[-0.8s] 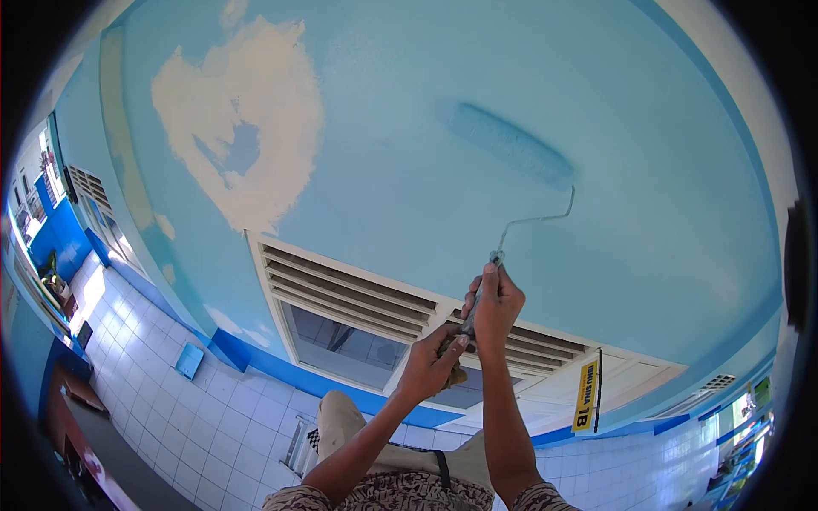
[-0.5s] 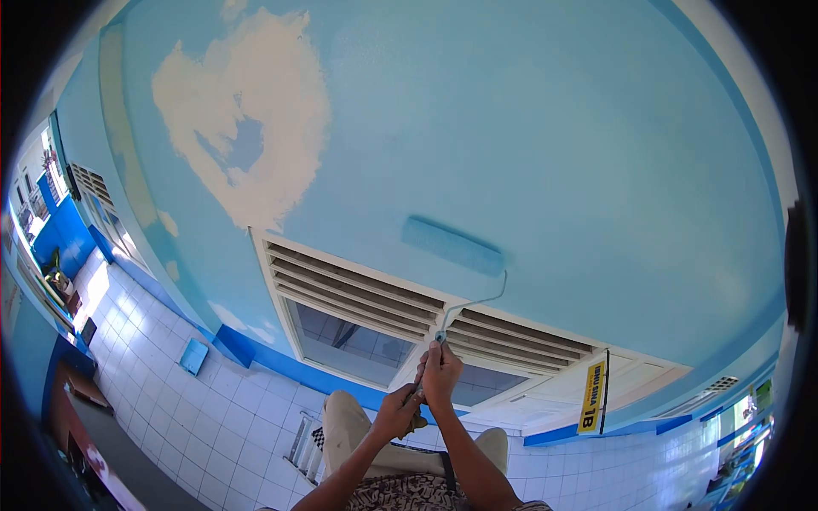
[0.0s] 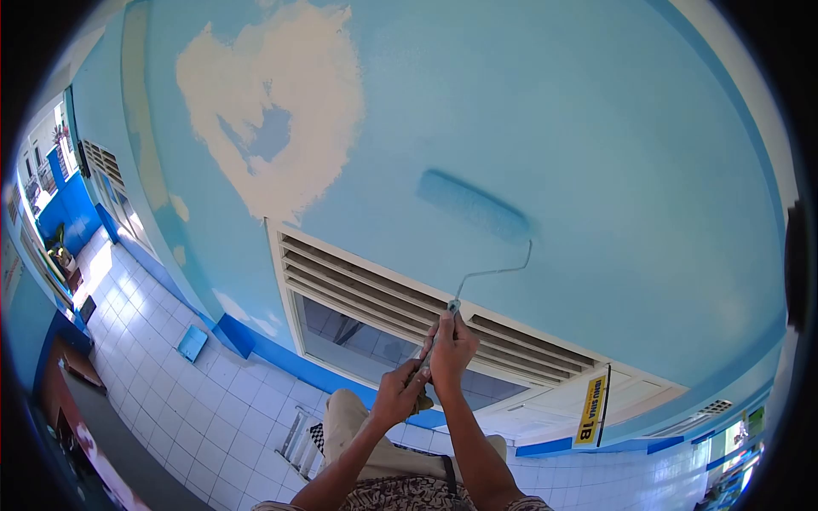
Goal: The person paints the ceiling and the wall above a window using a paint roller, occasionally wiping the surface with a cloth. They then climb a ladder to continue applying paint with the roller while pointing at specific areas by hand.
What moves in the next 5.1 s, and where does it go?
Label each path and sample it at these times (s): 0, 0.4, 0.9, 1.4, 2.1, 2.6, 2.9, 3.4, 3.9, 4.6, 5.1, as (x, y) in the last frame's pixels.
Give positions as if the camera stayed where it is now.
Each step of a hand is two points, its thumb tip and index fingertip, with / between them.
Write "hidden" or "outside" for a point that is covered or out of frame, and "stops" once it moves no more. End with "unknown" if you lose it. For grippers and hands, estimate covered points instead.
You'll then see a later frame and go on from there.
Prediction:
blue paint roller: (476, 208) (479, 143) (459, 152) (411, 224) (401, 210) (378, 255) (381, 241) (401, 196) (391, 224) (422, 253) (337, 220)
small yellowish cloth: (423, 402) (424, 366) (396, 367) (365, 398) (355, 390) (349, 407) (349, 401) (358, 387) (362, 420) (379, 429) (389, 434)
left hand: (425, 369)/(427, 370) (418, 326)/(414, 336) (391, 326)/(389, 338) (358, 366)/(363, 376) (348, 356)/(353, 368) (340, 375)/(345, 387) (339, 367)/(344, 379) (350, 348)/(355, 362) (352, 386)/(368, 403) (396, 412)/(390, 422) (392, 410)/(386, 409)
right hand: (447, 313)/(435, 328) (446, 263)/(431, 276) (419, 264)/(404, 279) (380, 317)/(370, 331) (370, 304)/(359, 319) (358, 327)/(349, 343) (360, 316)/(351, 333) (371, 296)/(361, 307) (390, 323)/(385, 334) (470, 324)/(475, 310) (404, 280)/(410, 262)

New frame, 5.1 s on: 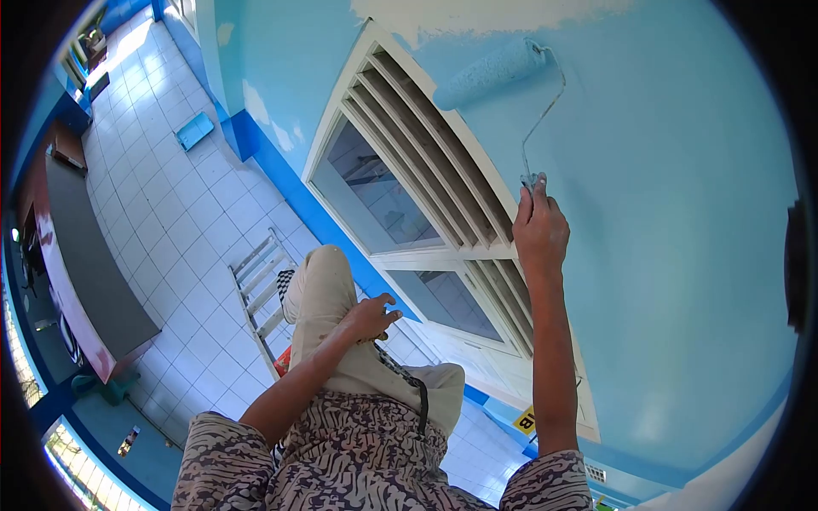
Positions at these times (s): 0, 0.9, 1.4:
blue paint roller: (491, 74) (523, 135) (503, 101)
small yellowish cloth: (381, 336) (389, 297) hidden
left hand: (400, 313)/(390, 305) (404, 277)/(410, 244) (423, 173)/(453, 141)
right hand: (527, 195)/(542, 180) (536, 250)/(551, 236) (515, 220)/(522, 222)

